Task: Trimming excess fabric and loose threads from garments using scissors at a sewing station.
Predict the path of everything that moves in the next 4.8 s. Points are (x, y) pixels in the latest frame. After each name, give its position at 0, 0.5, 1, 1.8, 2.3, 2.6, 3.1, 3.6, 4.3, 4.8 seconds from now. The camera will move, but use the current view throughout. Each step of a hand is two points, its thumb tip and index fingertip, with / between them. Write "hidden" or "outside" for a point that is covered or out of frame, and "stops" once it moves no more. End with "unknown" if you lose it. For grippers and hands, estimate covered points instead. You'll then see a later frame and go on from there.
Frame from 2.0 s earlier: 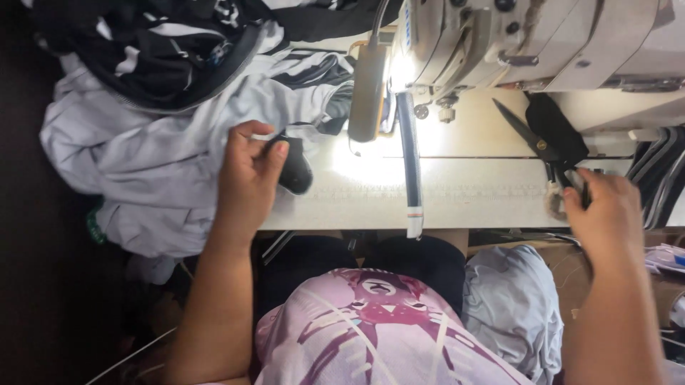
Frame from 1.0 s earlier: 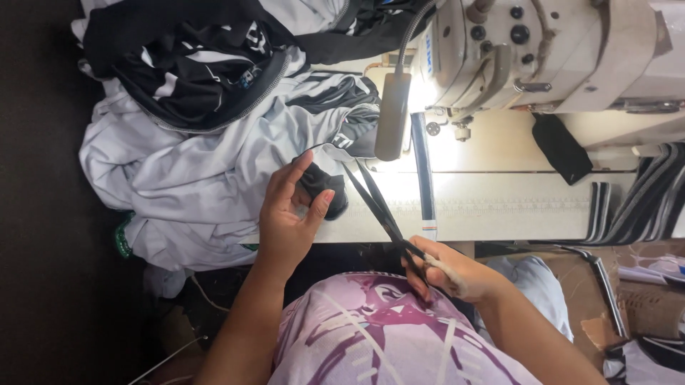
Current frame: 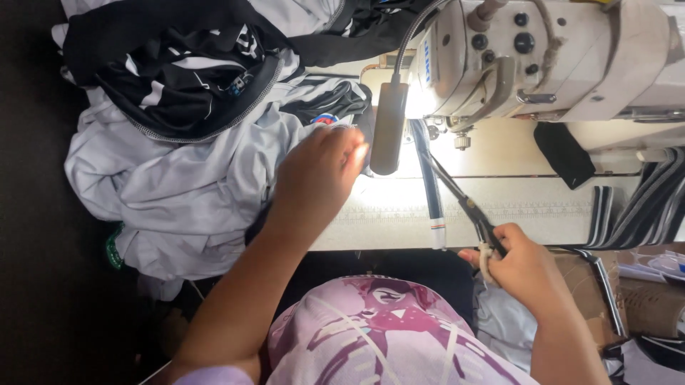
large black scissors with wrapped handle: (473, 210) (437, 246) (391, 270) (358, 264) (342, 245) (358, 250) (357, 243) (356, 274) (312, 271) (319, 257)
white jersey with black and striped trim: (214, 182) (237, 126) (199, 171) (209, 177) (219, 183) (214, 162) (206, 148) (191, 160) (166, 188) (172, 188)
left hand: (351, 156)/(350, 150) (101, 59)/(115, 74) (150, 131)/(94, 114) (213, 174)/(217, 167) (173, 172)/(149, 153) (138, 98)/(158, 102) (188, 135)/(156, 139) (225, 196)/(194, 167) (259, 253)/(224, 172) (275, 242)/(237, 160)
right hand: (459, 255)/(486, 245) (448, 302)/(460, 271) (411, 326)/(408, 283) (418, 316)/(390, 280) (371, 294)/(359, 267) (397, 300)/(380, 273) (394, 288)/(379, 264) (418, 319)/(391, 287) (379, 308)/(357, 280) (370, 299)/(354, 269)

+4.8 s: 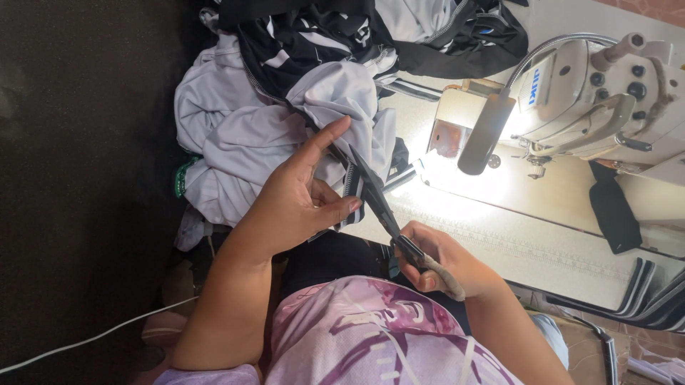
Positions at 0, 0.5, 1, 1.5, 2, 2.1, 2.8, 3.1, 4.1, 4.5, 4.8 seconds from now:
large black scissors with wrapped handle: (394, 229) (395, 225) (413, 249) (460, 270) (467, 270) (467, 261) (423, 264) (430, 258) (452, 229) stops
white jersey with black and striped trim: (289, 128) (290, 133) (287, 151) (275, 155) (276, 155) (283, 157) (281, 153) (295, 152) (302, 153) stops
left hand: (358, 204)/(348, 123) (373, 210)/(360, 120) (353, 277)/(378, 203) (383, 142)/(372, 147) (390, 105)/(372, 121) (407, 115)/(378, 133) (362, 144)/(354, 143) (387, 157)/(384, 156) (416, 163)/(411, 167) (416, 168)/(417, 170) (418, 170)/(419, 170)
right hand: (424, 284)/(404, 258) (424, 283)/(406, 261) (439, 308)/(429, 284) (492, 330)/(455, 302) (504, 333)/(442, 302) (501, 329)/(439, 299) (464, 325)/(424, 306) (463, 318)/(429, 306) (464, 283)/(441, 273) (473, 278)/(446, 270) (467, 276)/(445, 275)

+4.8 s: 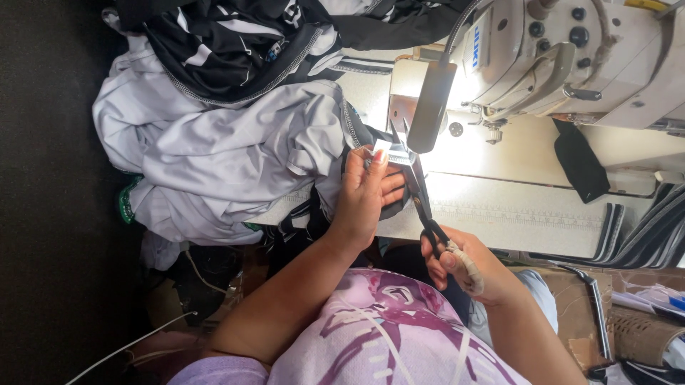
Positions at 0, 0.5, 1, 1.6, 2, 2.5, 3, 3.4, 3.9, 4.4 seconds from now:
large black scissors with wrapped handle: (421, 205) (421, 208) (471, 230) (410, 208) (411, 217) (383, 212) (385, 223) (420, 250) (504, 261) (461, 266)
white jersey with black and striped trim: (252, 155) (252, 155) (244, 174) (266, 217) (287, 235) (292, 245) (296, 258) (287, 251) (301, 261) (304, 256)
white jersey with black patterned panel: (230, 48) (230, 48) (230, 48) (230, 48) (230, 48) (230, 48) (230, 48) (230, 48) (230, 48) (250, 75)
left hand: (376, 153)/(378, 153) (391, 178)/(392, 180) (323, 195)/(336, 189) (300, 161)/(281, 164) (318, 198)/(328, 151) (314, 218)/(334, 162) (318, 237)/(324, 169) (335, 277)/(332, 243) (371, 303)/(375, 263) (344, 100)/(334, 97)
right hand: (439, 255)/(420, 256) (437, 264)/(432, 270) (485, 290)/(473, 275) (440, 253)/(429, 251) (444, 259)/(432, 253) (406, 259)/(417, 245) (405, 266)/(420, 256) (441, 303)/(433, 284) (521, 322)/(491, 300) (490, 333)/(454, 303)

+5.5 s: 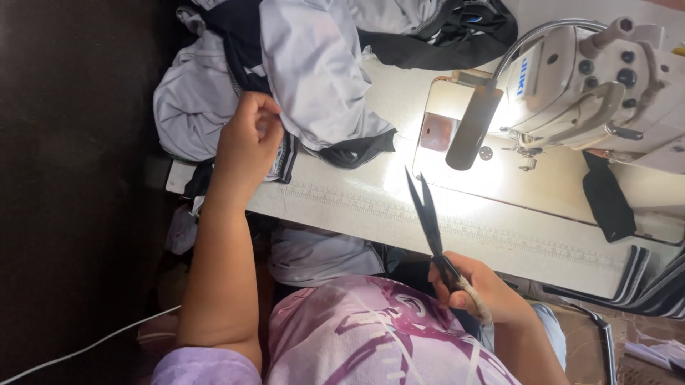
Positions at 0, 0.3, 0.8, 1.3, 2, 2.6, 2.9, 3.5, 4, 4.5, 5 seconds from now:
large black scissors with wrapped handle: (437, 248) (411, 241) (387, 241) (387, 242) (391, 229) (395, 231) (412, 238) (435, 241) (396, 244) (405, 221) (425, 214)
white jersey with black patterned panel: (300, 75) (302, 74) (303, 81) (302, 84) (307, 90) (310, 91) (316, 95) (317, 101) (316, 90) stops
short black-and-white striped trim piece: (287, 160) (295, 155) (300, 179) (324, 212) (346, 212) (355, 217) (370, 257) (377, 257) stops
left hand: (274, 124)/(276, 114) (293, 119)/(297, 114) (300, 160)/(295, 158) (330, 202)/(336, 145) (356, 217)/(357, 145) (362, 219)/(364, 141) (372, 267)/(385, 197) (324, 128)/(313, 169) (308, 121)/(302, 127) (369, 136)/(364, 148) (367, 134)/(371, 142)
right hand: (458, 298)/(433, 284) (430, 293)/(411, 278) (400, 293)/(392, 278) (417, 293)/(396, 281) (408, 284)/(394, 266) (400, 278)/(405, 277) (417, 289)/(417, 282) (449, 294)/(434, 284) (430, 298)/(400, 284) (426, 272)/(395, 260) (439, 273)/(416, 256)

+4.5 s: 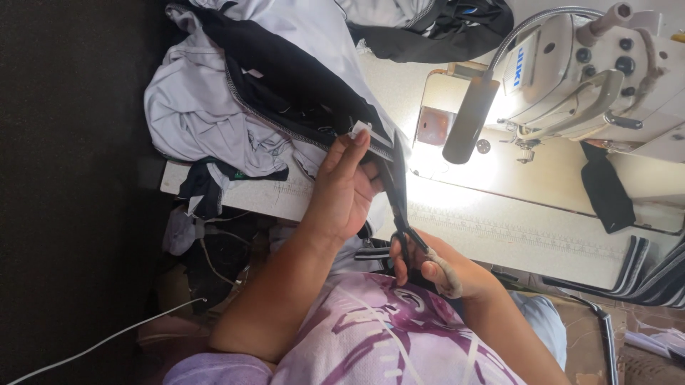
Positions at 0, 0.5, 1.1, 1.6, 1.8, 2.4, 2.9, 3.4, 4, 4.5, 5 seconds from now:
large black scissors with wrapped handle: (400, 217) (420, 210) (425, 208) (420, 206) (422, 216) (442, 260) (529, 291) (482, 290) (450, 273) (448, 258) (500, 263)
white jersey with black patterned panel: (305, 86) (306, 87) (310, 88) (310, 88) (313, 86) (308, 102) (334, 134) (296, 153) (306, 145) (301, 145) (297, 151)
left hand: (362, 132)/(358, 145) (360, 131)/(364, 138) (370, 137)/(377, 137) (370, 138)/(377, 139) (385, 166)/(385, 166) (264, 29)/(254, 43) (342, 126)/(331, 126) (336, 254)/(351, 224) (385, 270)/(418, 226) (374, 248)/(402, 191) (369, 235)/(394, 223)
right hand: (422, 269)/(391, 257) (435, 270)/(412, 252) (429, 270)/(420, 259) (422, 254)/(426, 261) (425, 268)/(428, 268) (473, 324)/(454, 305) (570, 355)/(511, 320) (538, 356)/(484, 327) (498, 325)/(468, 307) (482, 313)/(477, 302) (521, 320)/(490, 303)

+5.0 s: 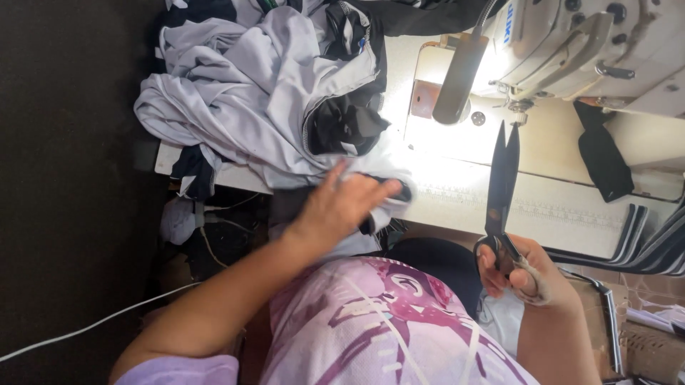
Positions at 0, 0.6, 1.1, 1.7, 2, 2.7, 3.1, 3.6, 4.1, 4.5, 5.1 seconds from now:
large black scissors with wrapped handle: (496, 227) (517, 246) (530, 246) (477, 256) (407, 226) (388, 180) (399, 173) (405, 177) (436, 177) (472, 200) (469, 213)
white jersey with black patterned panel: (289, 123) (46, 149) (395, 281) (326, 239) stops
white jersey with black collar: hidden (298, 93) (298, 93) (298, 76) (285, 58) (288, 60) (294, 65) (295, 68) (302, 81) (314, 114) (332, 135)
left hand: (365, 207)/(389, 193) (253, 210)/(262, 171) (397, 308)/(400, 305) (389, 102)/(399, 97) (347, 106)/(353, 91) (356, 132)/(336, 119) (367, 139)/(347, 129) (381, 142)/(361, 136) (382, 205)/(390, 191) (370, 192)/(373, 189) (368, 112)/(362, 107)
right hand: (517, 279)/(487, 268) (536, 308)/(498, 287) (552, 318)/(511, 290) (505, 316)/(473, 300) (437, 271)/(413, 267) (412, 219)/(384, 224) (419, 213)/(389, 213) (416, 213)/(399, 218) (440, 217)/(427, 224) (479, 246)/(455, 242) (472, 265)/(454, 258)

